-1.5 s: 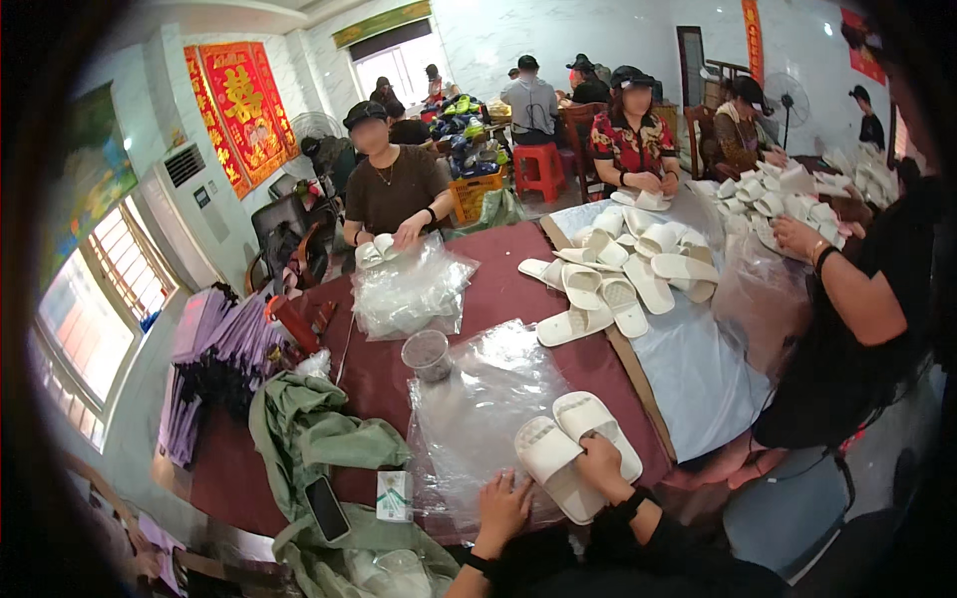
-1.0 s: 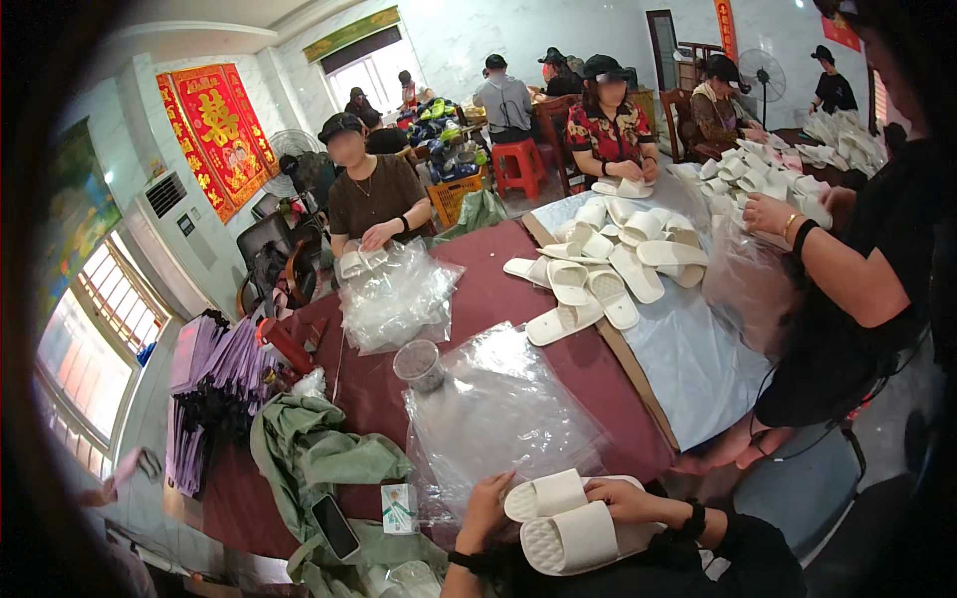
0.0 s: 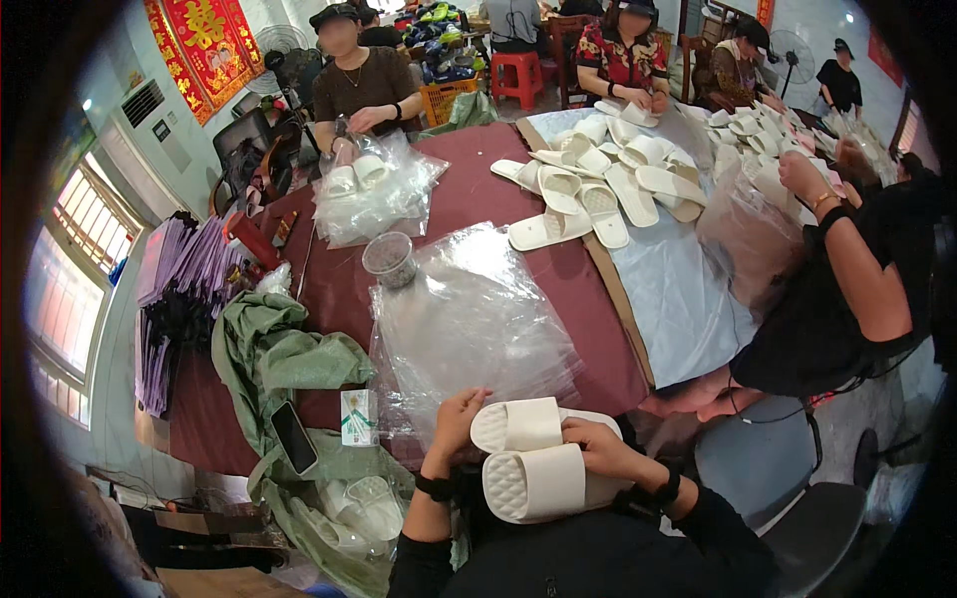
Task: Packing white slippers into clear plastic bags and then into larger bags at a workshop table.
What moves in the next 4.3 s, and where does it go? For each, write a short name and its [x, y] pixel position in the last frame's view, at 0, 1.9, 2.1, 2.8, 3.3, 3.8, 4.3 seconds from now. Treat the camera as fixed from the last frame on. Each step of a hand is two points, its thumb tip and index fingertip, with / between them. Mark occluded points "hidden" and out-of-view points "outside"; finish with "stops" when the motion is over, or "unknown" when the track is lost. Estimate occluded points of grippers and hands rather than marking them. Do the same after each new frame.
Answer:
pair of white slippers: [544, 459] [549, 337] [550, 329] [532, 347] [585, 330] [347, 528] [324, 514]
clear plastic bag: [471, 332] [556, 356] [557, 350] [539, 363] [591, 346] [364, 516] [339, 522]
large green woven sack: [332, 516] [332, 516] [332, 516] [332, 516] [332, 516] [353, 527] [334, 533]
left hand: [481, 392]/[485, 394] [534, 443]/[528, 428] [539, 448]/[540, 440] [553, 419]/[551, 410] [435, 464]/[405, 443] [306, 564]/[302, 563] [280, 565]/[291, 571]
right hand: [560, 456]/[550, 448] [544, 398]/[546, 362] [554, 394]/[560, 362] [589, 433]/[587, 380] [598, 383]/[594, 352] [408, 463]/[380, 476] [405, 531]/[376, 533]

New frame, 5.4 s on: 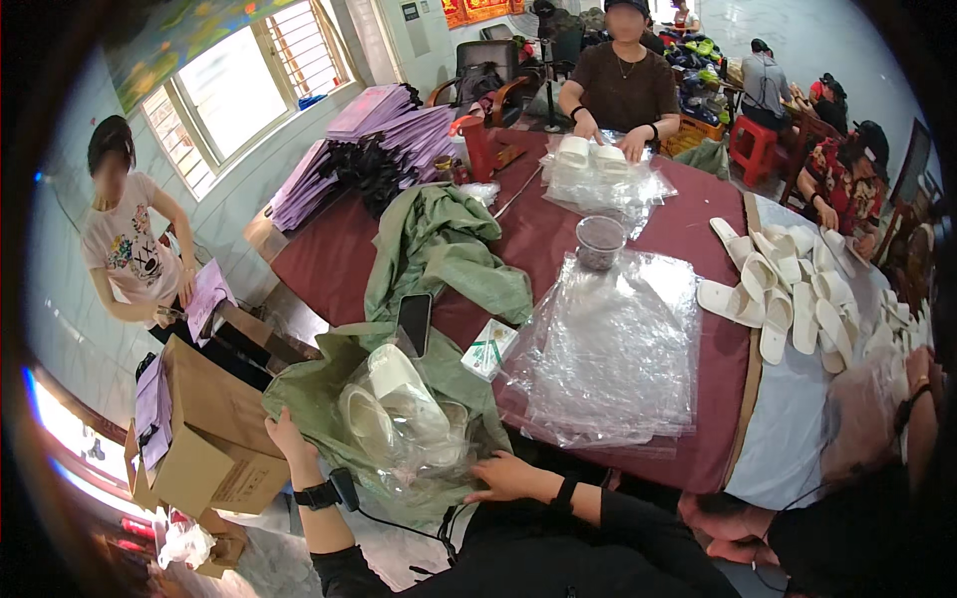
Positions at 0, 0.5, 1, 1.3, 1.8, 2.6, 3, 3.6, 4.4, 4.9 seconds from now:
pair of white slippers: [395, 410] [430, 409] [426, 388] stops
clear plastic bag: [407, 428] [428, 417] [427, 397] stops
pair of white textured slippers: hidden [775, 302] [775, 302] [775, 302] [765, 302] [745, 316] [654, 381] [660, 370] [654, 366] [665, 413]
large green woven sack: [386, 423] [442, 376] stops
left hand: [284, 405]/[281, 403] [423, 382]/[395, 351] [616, 425]/[622, 396] [621, 432]/[628, 405] [622, 436]/[625, 411] [627, 439]/[631, 413] [628, 437]/[630, 413] [625, 440]/[627, 412] [628, 435]/[630, 407] [618, 451]/[636, 410]
right hand: [469, 496]/[465, 465] [501, 459]/[499, 455] [685, 388]/[696, 370] [743, 345]/[773, 324] [747, 341]/[776, 330] [745, 392]/[752, 386] [666, 439]/[708, 411] [693, 403]/[714, 363] [637, 371]/[640, 362] [648, 446]/[661, 418]

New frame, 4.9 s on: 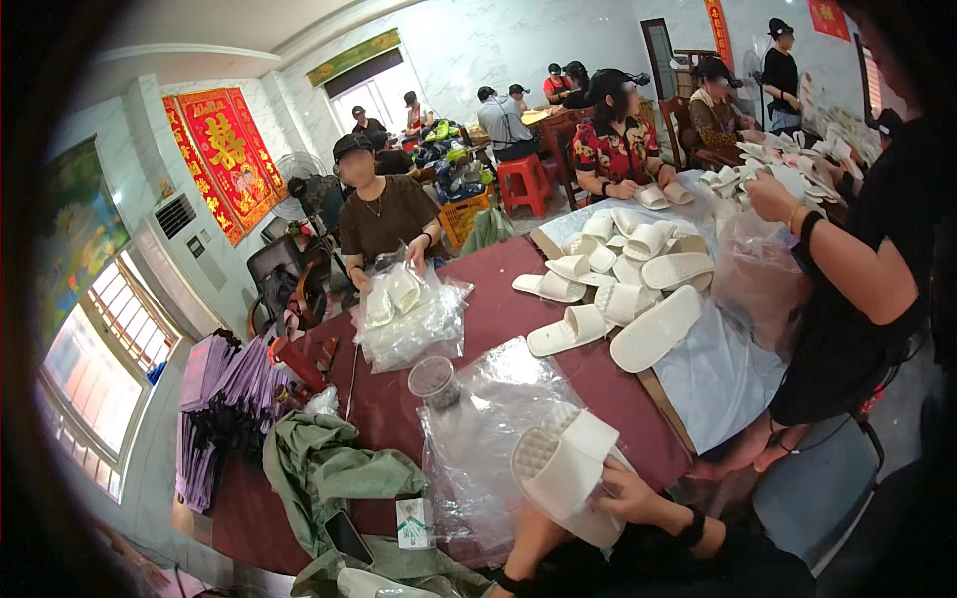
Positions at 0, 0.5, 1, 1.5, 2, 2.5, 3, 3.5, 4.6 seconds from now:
pair of white textured slippers: [571, 475] [593, 542] [587, 553] [583, 513] [604, 490] [606, 451] [591, 435] [583, 435] [582, 419]
clear plastic bag: [501, 448] [513, 441] [514, 442] [513, 441] [529, 445] [572, 453] [568, 444] [582, 446] [587, 444]
left hand: [581, 516]/[564, 479] [529, 522]/[525, 502] [518, 515]/[516, 500] [512, 510]/[512, 492] [559, 513]/[562, 487] [612, 534]/[622, 508] [563, 518]/[563, 496] [541, 520]/[547, 509] [543, 521]/[541, 521]
right hand: [589, 501]/[580, 474] [605, 560]/[583, 540] [598, 576]/[575, 566] [590, 545]/[588, 529] [581, 530]/[582, 514] [589, 475]/[600, 462] [567, 468]/[577, 437] [566, 489]/[562, 468] [622, 483]/[620, 470]

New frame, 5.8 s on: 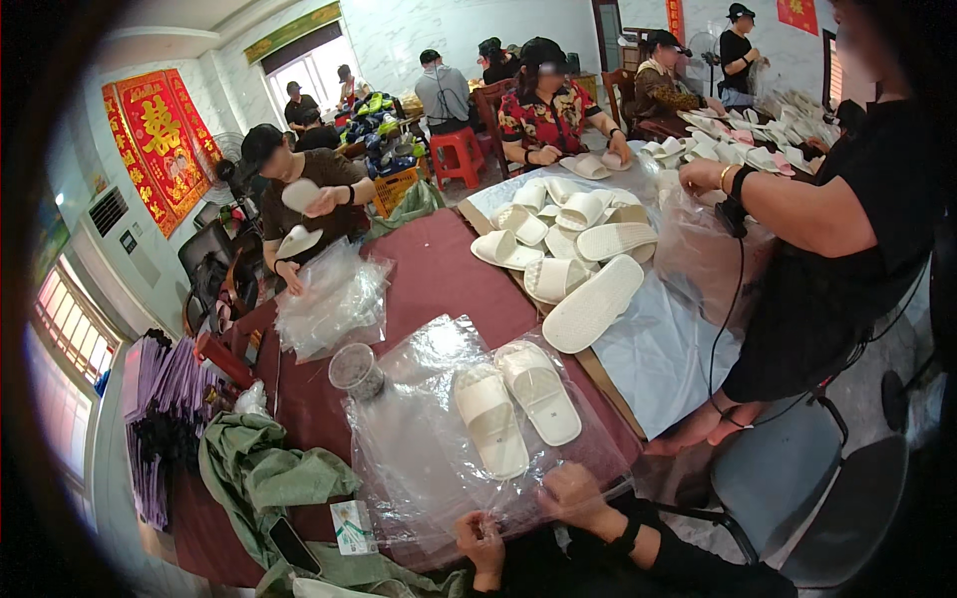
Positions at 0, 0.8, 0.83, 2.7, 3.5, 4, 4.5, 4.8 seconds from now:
pair of white textured slippers: [516, 407] [516, 407] [516, 407] [516, 407] [531, 441] [577, 422] [438, 501] [359, 595]
clear plastic bag: [523, 434] [528, 432] [529, 433] [512, 431] [520, 458] [598, 446] [462, 503] outside
large green woven sack: [351, 577] [351, 577] [351, 577] [351, 577] [351, 577] [351, 577] [351, 577] outside
left hand: [487, 515]/[480, 514] [489, 515]/[483, 517] [490, 515]/[483, 516] [485, 521]/[482, 503] [516, 563]/[526, 543] [402, 590]/[379, 573] outside outside
right hand: [543, 488]/[550, 481] [515, 498]/[518, 487] [515, 498]/[517, 487] [519, 560]/[508, 538] [561, 483]/[546, 458] [599, 451]/[584, 449] [508, 512]/[497, 512] [423, 592]/[403, 585]

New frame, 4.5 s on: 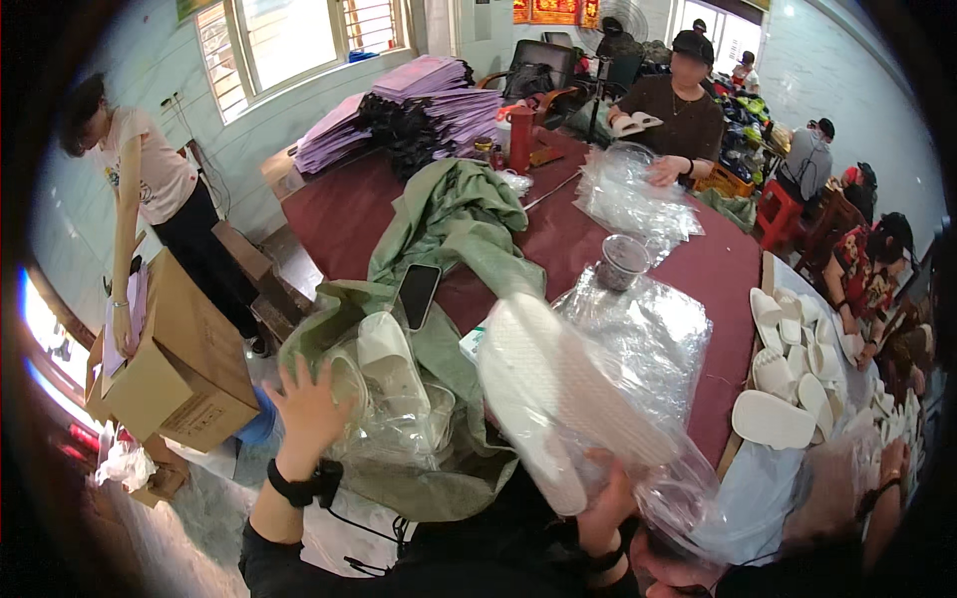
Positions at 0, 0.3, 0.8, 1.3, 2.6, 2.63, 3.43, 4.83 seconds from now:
pair of white textured slippers: [568, 396] [431, 381] [391, 387] hidden hidden hidden hidden [552, 418]
clear plastic bag: [591, 419] [425, 418] [400, 413] hidden hidden hidden hidden [560, 424]
white slipper: [773, 420] [773, 420] [773, 420] [773, 420] [773, 419] [773, 419] [720, 447] [692, 463]
white slipper: [773, 374] [773, 374] [773, 374] [773, 374] [773, 374] [773, 374] [757, 386] [711, 442]
large green woven sack: [396, 404] [367, 399] [406, 397] [542, 377] stops
left hand: [351, 404]/[325, 363] [278, 389]/[272, 361] [298, 372]/[301, 352] [437, 375]/[435, 345] unknown
right hand: [606, 460]/[597, 451] [490, 436]/[478, 415] [398, 462]/[370, 429] [449, 434]/[446, 394] [725, 421]/[758, 400] [727, 422]/[759, 401] [774, 394]/[779, 397] [700, 504]/[704, 490]

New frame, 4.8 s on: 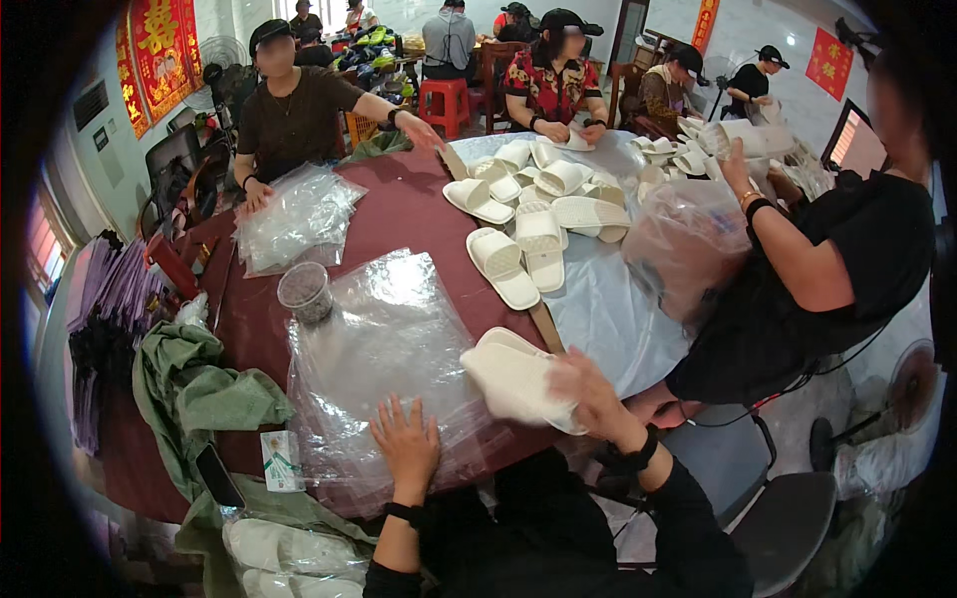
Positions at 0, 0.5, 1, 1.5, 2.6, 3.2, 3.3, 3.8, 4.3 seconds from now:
white slipper: [520, 386] [487, 402] [475, 404] [476, 385] [501, 407] [476, 400] [477, 400] [487, 401] [480, 404]
white slipper: [516, 356] [536, 377] [536, 377] [536, 377] [524, 334] [523, 358] [523, 358] [507, 348] [496, 352]
right hand: [570, 400]/[559, 390] [543, 437]/[526, 417] [505, 455]/[496, 425] [481, 450]/[475, 415] [521, 357]/[518, 362] [491, 380]/[495, 364] [486, 372]/[494, 367] [492, 375]/[491, 360] [478, 376]/[483, 370]

